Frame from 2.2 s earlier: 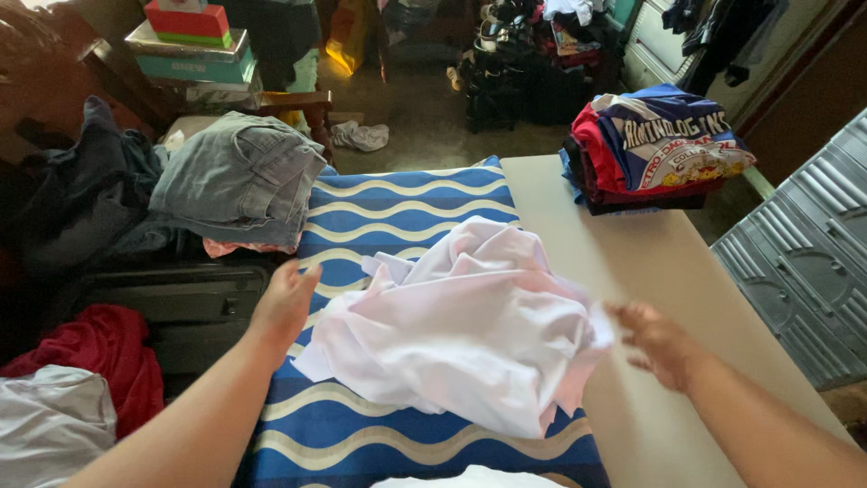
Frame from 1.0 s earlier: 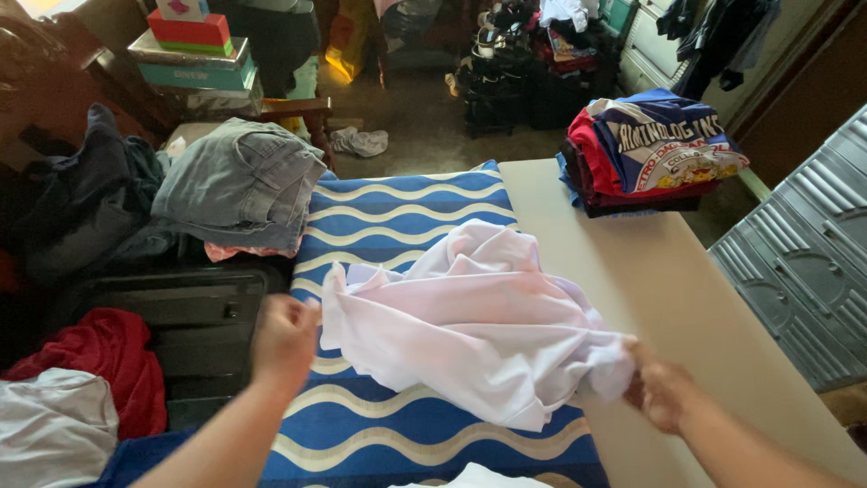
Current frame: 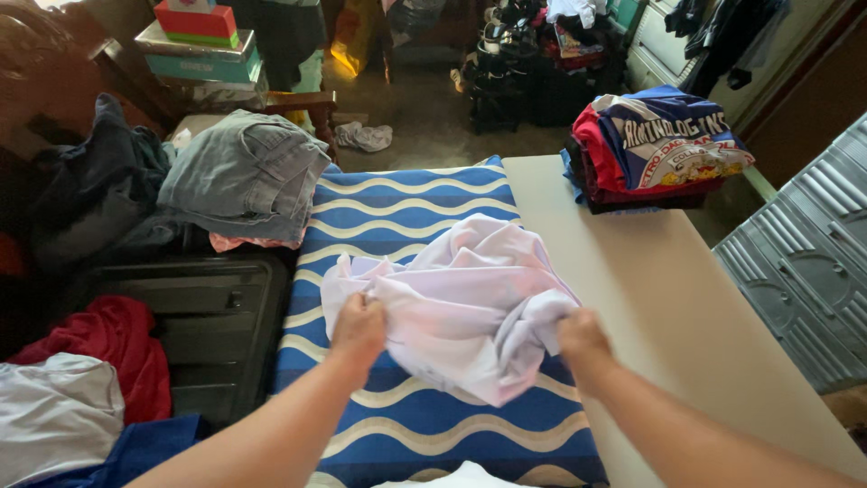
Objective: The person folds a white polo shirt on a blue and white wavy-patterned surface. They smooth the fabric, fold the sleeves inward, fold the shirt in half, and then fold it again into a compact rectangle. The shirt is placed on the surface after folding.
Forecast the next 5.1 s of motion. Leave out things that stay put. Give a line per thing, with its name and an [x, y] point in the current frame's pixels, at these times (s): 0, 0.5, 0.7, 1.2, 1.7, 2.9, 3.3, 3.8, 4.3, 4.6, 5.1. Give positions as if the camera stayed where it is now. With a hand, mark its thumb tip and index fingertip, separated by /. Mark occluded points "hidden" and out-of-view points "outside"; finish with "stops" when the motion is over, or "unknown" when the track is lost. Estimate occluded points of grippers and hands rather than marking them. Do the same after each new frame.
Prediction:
white polo shirt: [458, 309] [470, 319] [472, 320] [476, 314] [482, 311] [475, 323] [475, 316] [467, 326] [468, 338] [460, 335] [461, 332]
left hand: [378, 301]/[383, 300] [370, 313]/[375, 327] [400, 333]/[402, 340] [390, 332]/[396, 301] [392, 282]/[393, 290] [401, 303]/[414, 300] [410, 306]/[399, 288] [380, 326]/[380, 322] [396, 326]/[389, 308] [417, 349]/[409, 325] [415, 350]/[401, 329]
right hand: [563, 324]/[554, 329] [691, 324]/[723, 312] [577, 312]/[589, 277] [453, 309]/[439, 315] [425, 319]/[424, 316] [397, 287]/[403, 292] [410, 340]/[398, 322] [446, 296]/[435, 312] [403, 316]/[400, 305] [435, 277]/[427, 291] [432, 284]/[410, 307]

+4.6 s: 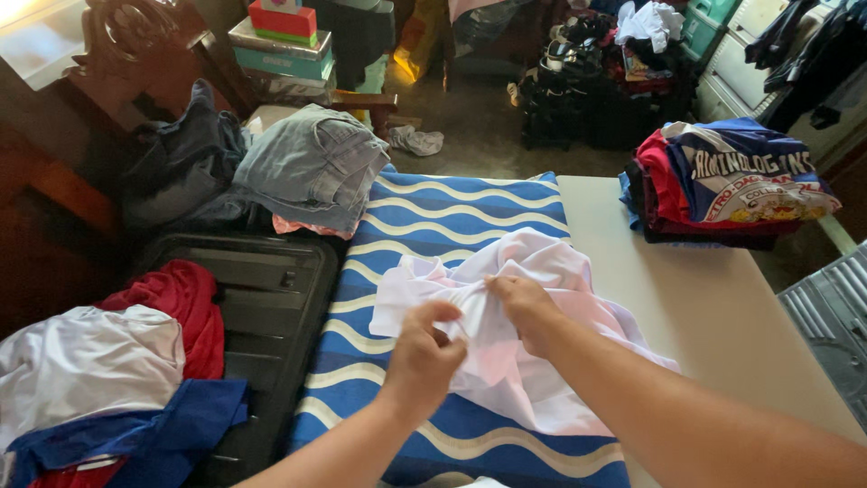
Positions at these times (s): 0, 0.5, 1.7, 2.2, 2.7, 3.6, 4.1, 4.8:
white polo shirt: [507, 336] [507, 334] [509, 336] [518, 332] [495, 341] [483, 345] [499, 345] [517, 342]
left hand: [466, 342]/[460, 319] [462, 344]/[449, 323] [441, 330]/[431, 328] [401, 373]/[406, 375] [374, 365]/[370, 356] [394, 414]/[393, 373] [424, 309]/[409, 279] [412, 336]/[402, 333]
right hand: [488, 277]/[477, 290] [483, 284]/[459, 303] [483, 287]/[482, 290] [468, 312]/[471, 309] [508, 360]/[510, 306] [475, 286]/[473, 298] [577, 324]/[580, 302] [600, 285]/[588, 269]

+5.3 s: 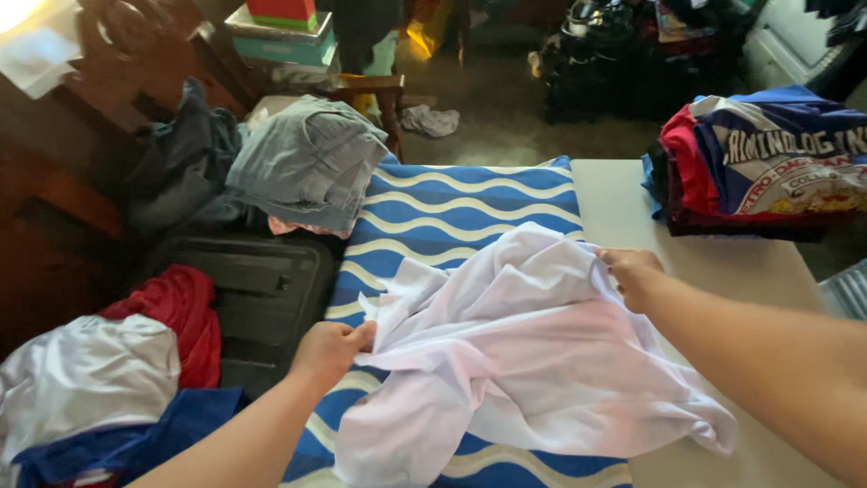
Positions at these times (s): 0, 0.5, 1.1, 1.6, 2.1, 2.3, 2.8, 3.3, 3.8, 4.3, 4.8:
white polo shirt: [515, 355] [519, 337] [513, 353] [510, 355] [509, 353] [509, 353] [510, 356] [506, 353] [502, 355] [521, 345] [513, 350]
left hand: [373, 328]/[367, 351] [363, 301]/[353, 326] [480, 291]/[459, 247] [489, 372]/[502, 370] [511, 398]/[510, 393] [493, 340]/[499, 336] [510, 276]/[508, 268] [464, 266]/[463, 266] [453, 267]/[458, 239] [559, 365]/[547, 354] [513, 310]/[520, 310]
right hand: [601, 254]/[596, 254] [751, 272]/[745, 264] [612, 284]/[620, 273] [617, 360]/[620, 341] [531, 295]/[541, 291] [562, 258]/[560, 265] [597, 278]/[580, 288] [602, 280]/[608, 280] [530, 272]/[531, 280] [561, 236]/[556, 259] [575, 245]/[546, 262]

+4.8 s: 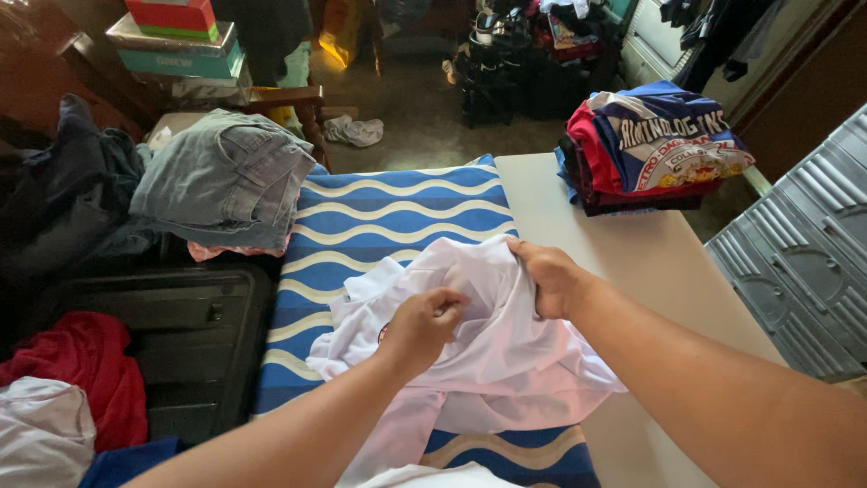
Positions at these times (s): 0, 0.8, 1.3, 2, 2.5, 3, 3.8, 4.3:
left hand: [458, 308]/[465, 307] [500, 326]/[492, 304] [439, 270]/[436, 286] [453, 311]/[444, 318] [437, 260]/[437, 273] [433, 264]/[433, 272] [458, 281]/[444, 288] [404, 261]/[405, 270]
right hand: [507, 239]/[484, 258] [503, 250]/[477, 266] [481, 254]/[491, 249] [487, 268]/[477, 268] [491, 272]/[483, 282] [464, 276]/[460, 273] [464, 235]/[457, 244] [459, 290]/[472, 266]

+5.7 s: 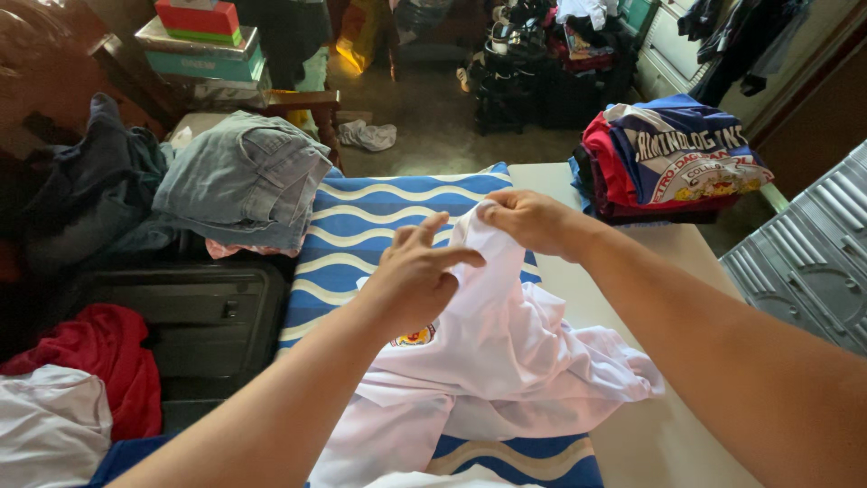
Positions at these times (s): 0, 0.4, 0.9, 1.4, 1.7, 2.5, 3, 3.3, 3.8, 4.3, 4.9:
white polo shirt: [474, 352] [466, 350] [478, 358] [484, 355] [487, 350] [458, 367] [458, 346] [461, 352] [474, 347] [462, 344] [465, 345]
left hand: [451, 280]/[478, 259] [440, 224]/[432, 215] [462, 294]/[460, 270] [425, 326]/[411, 328] [404, 328]/[370, 303] [351, 313]/[352, 323] [315, 320]/[328, 320] [351, 387]/[356, 396] [390, 252]/[380, 240] [430, 266]/[432, 263] [432, 255]/[431, 236]
right hand: [481, 213]/[476, 230] [498, 207]/[503, 198] [563, 317]/[564, 309] [615, 272]/[611, 277] [669, 263]/[666, 265] [446, 301]/[451, 276] [458, 219]/[465, 214] [448, 232]/[449, 223] [518, 279]/[522, 266] [515, 313]/[501, 288] [534, 310]/[527, 296]

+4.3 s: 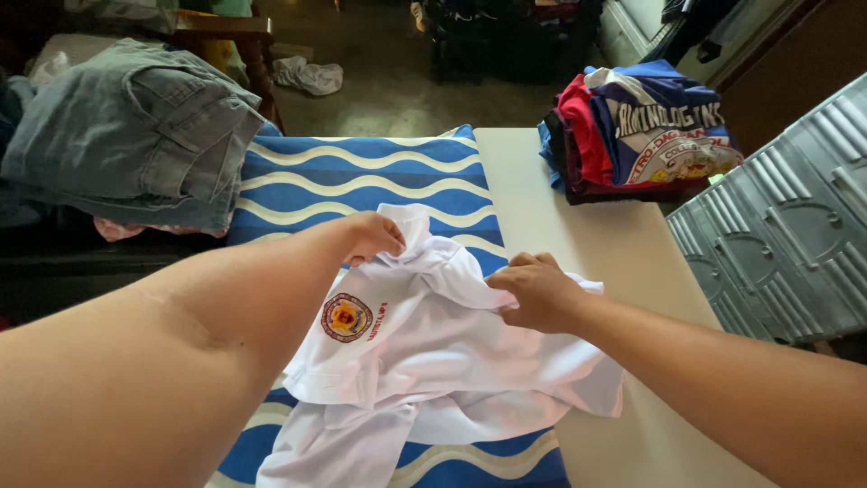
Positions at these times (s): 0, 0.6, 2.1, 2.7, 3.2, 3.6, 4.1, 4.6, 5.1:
white polo shirt: [440, 346] [443, 345] [453, 334] [461, 339] [468, 326] [482, 327] [492, 337] [509, 340] [478, 350]
left hand: [404, 254]/[405, 249] [405, 241]/[403, 216] [397, 167]/[376, 119] [347, 309]/[343, 296] [591, 352]/[573, 335] [578, 314]/[577, 325] [572, 298]/[578, 306] [585, 266]/[586, 265] [311, 322]/[293, 311]
right hand: [503, 316]/[486, 286] [521, 310]/[513, 291] [622, 283]/[629, 267] [625, 356]/[614, 351] [621, 371]/[615, 340] [651, 370]/[658, 349] [640, 399]/[648, 360] [663, 328]/[647, 326] [633, 395]/[629, 405]

